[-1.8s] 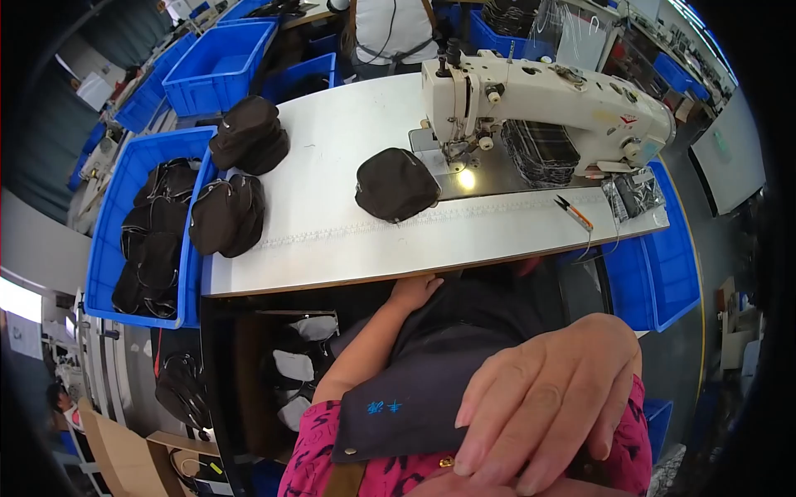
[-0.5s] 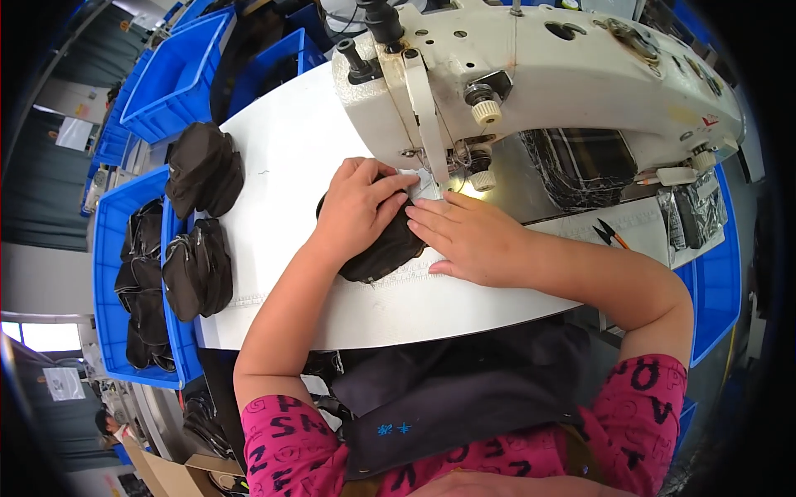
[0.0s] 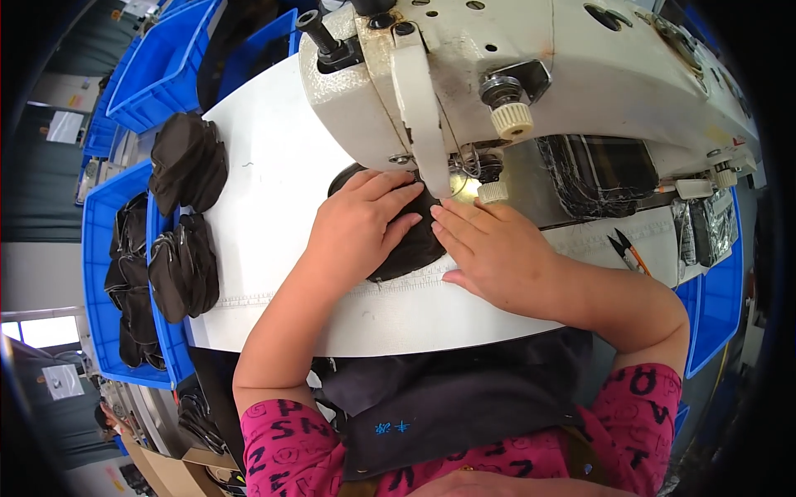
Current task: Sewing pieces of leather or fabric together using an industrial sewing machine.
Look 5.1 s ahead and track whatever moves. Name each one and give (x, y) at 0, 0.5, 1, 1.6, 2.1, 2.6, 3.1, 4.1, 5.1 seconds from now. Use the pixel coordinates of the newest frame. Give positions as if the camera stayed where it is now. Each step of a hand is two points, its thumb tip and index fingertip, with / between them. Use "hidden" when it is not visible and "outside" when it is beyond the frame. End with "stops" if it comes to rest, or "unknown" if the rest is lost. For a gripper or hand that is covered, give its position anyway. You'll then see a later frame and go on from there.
black fabric zip pouch: (388, 221) (385, 201) (387, 200) (385, 205) (377, 190) (380, 188) (376, 184) (374, 173) (369, 186)
left hand: (411, 218)/(415, 189) (412, 202)/(418, 169) (403, 228)/(411, 196) (415, 231)/(429, 210) (417, 217)/(426, 192) (416, 208)/(427, 193) (418, 194)/(424, 182) (419, 185)/(425, 176) (404, 216)/(415, 192)
right hand: (452, 277)/(439, 228) (447, 270)/(441, 215) (475, 232)/(460, 210) (474, 245)/(458, 232) (474, 230)/(453, 215) (467, 237)/(444, 219) (465, 226)/(445, 208) (464, 223)/(437, 202) (464, 217)/(436, 197)

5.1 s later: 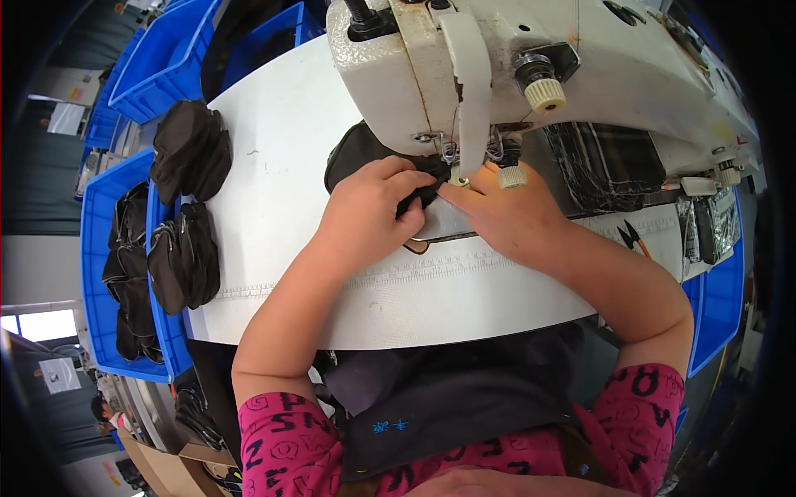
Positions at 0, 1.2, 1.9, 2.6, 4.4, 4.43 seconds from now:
black fabric zip pouch: (383, 170) (382, 168) (382, 177) (392, 200) stops
left hand: (415, 205)/(425, 182) (422, 208)/(440, 179) (431, 189)/(441, 171) (442, 254)/(438, 179) (428, 235)/(450, 202) (429, 235)/(450, 202)
right hand: (474, 208)/(447, 188) (479, 217)/(454, 194) (473, 208)/(461, 193) (483, 201)/(466, 183) (472, 253)/(468, 242) (472, 253)/(468, 242)

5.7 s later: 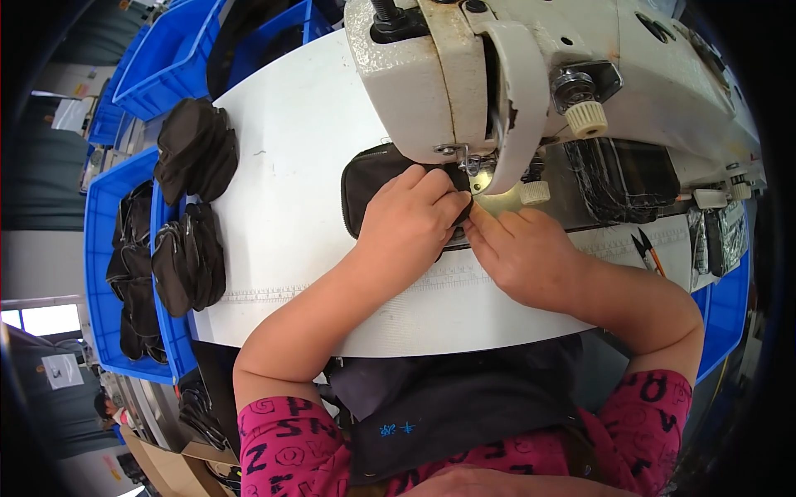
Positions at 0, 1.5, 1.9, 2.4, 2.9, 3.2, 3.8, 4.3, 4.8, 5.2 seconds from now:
black fabric zip pouch: (403, 195) (407, 169) (401, 172) (403, 170) (401, 170) (400, 165) (403, 162) (397, 176) (399, 195) (400, 192)
left hand: (445, 221)/(465, 196) (453, 174)/(444, 166) (424, 185)/(432, 165) (423, 181)/(431, 173) (442, 185)/(432, 182) (456, 198)/(434, 176) (438, 198)/(445, 183) (440, 202)/(444, 185) (440, 221)/(458, 199) (437, 224)/(459, 200)
right hand: (488, 248)/(476, 224) (476, 178)/(482, 176) (471, 181)/(478, 179) (470, 185)/(467, 178) (465, 195)/(458, 186) (470, 190)/(468, 184) (473, 201)/(477, 196) (483, 233)/(464, 209) (484, 246)/(472, 228) (485, 246)/(473, 230)

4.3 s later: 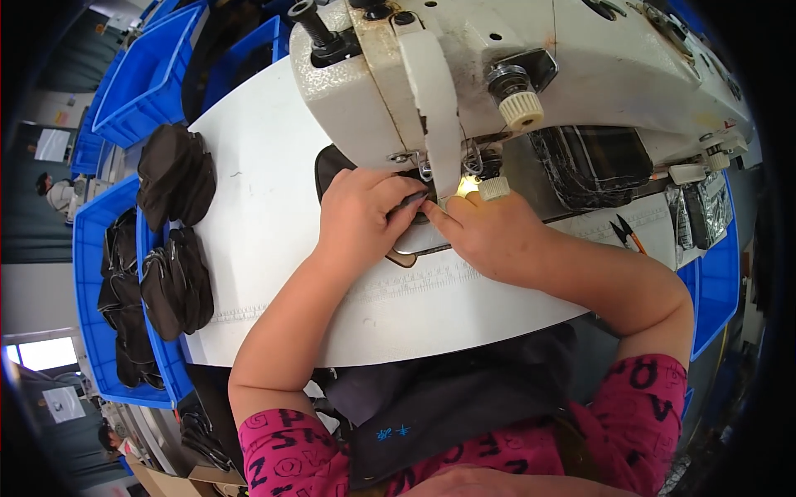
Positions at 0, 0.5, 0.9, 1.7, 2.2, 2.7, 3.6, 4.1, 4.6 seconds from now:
black fabric zip pouch: (369, 186) (373, 205) (373, 202) (363, 190) (359, 188) (370, 196) (374, 190) (369, 189) (370, 177)
left hand: (413, 208)/(415, 191) (414, 226)/(430, 203) (412, 230)/(432, 204) (383, 216)/(387, 198) (410, 199)/(408, 180) (407, 209)/(408, 190) (409, 212)/(427, 193) (412, 200)/(419, 183) (404, 187)/(418, 175)
right hand: (458, 234)/(437, 213) (461, 247)/(447, 230) (461, 247)/(448, 233) (459, 229)/(432, 201) (462, 227)/(439, 211) (458, 229)/(447, 218) (460, 231)/(450, 220) (458, 225)/(432, 206) (449, 224)/(425, 202)

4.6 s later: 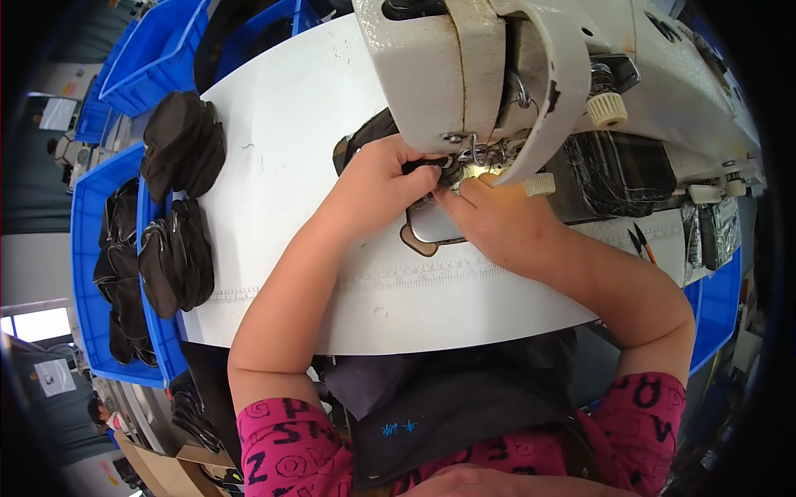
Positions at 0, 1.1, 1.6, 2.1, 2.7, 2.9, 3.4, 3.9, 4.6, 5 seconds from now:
black fabric zip pouch: (392, 159) (394, 183) (381, 188) (381, 191) (388, 195) (387, 196) (381, 188) (380, 197) (390, 197) (397, 190)
left hand: (429, 172)/(442, 162) (430, 178)/(434, 162) (421, 201)/(437, 187) (427, 212)/(446, 183) (433, 210)/(446, 184) (432, 209)/(441, 186) (427, 207)/(445, 182) (426, 196)/(450, 175) (436, 213)/(445, 185) (404, 231)/(430, 182)
right hand: (469, 215)/(446, 191) (440, 231)/(440, 219) (437, 238)/(442, 234) (456, 255)/(458, 247) (470, 265)/(468, 256) (472, 258)/(472, 247) (470, 250)/(454, 211) (467, 252)/(450, 217) (489, 256)/(483, 239) (478, 239)/(466, 208)

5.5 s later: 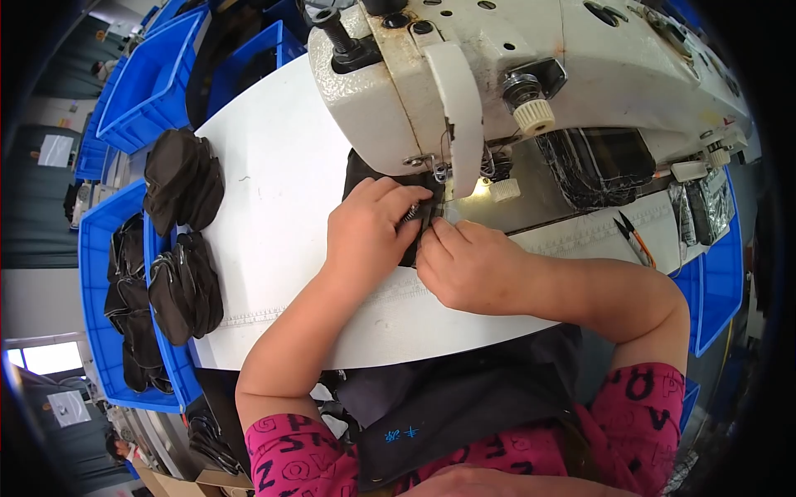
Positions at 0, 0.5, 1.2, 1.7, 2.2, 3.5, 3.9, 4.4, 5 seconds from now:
black fabric zip pouch: (391, 206) (393, 222) (398, 223) (394, 224) (398, 226) (397, 215) (393, 216) (396, 217) (390, 214)
left hand: (417, 217)/(419, 195) (424, 236)/(444, 210) (419, 244)/(445, 213) (422, 235)/(436, 206) (419, 236)/(438, 210) (426, 227)/(436, 200) (422, 226)/(436, 203) (430, 231)/(443, 205) (420, 222)/(428, 194)
right hand: (444, 267)/(436, 249) (462, 273)/(459, 256) (463, 276)/(459, 258) (462, 275)/(457, 255) (462, 278)/(458, 259) (465, 267)/(452, 245) (464, 264)/(453, 241) (471, 266)/(460, 241) (474, 261)/(456, 231)

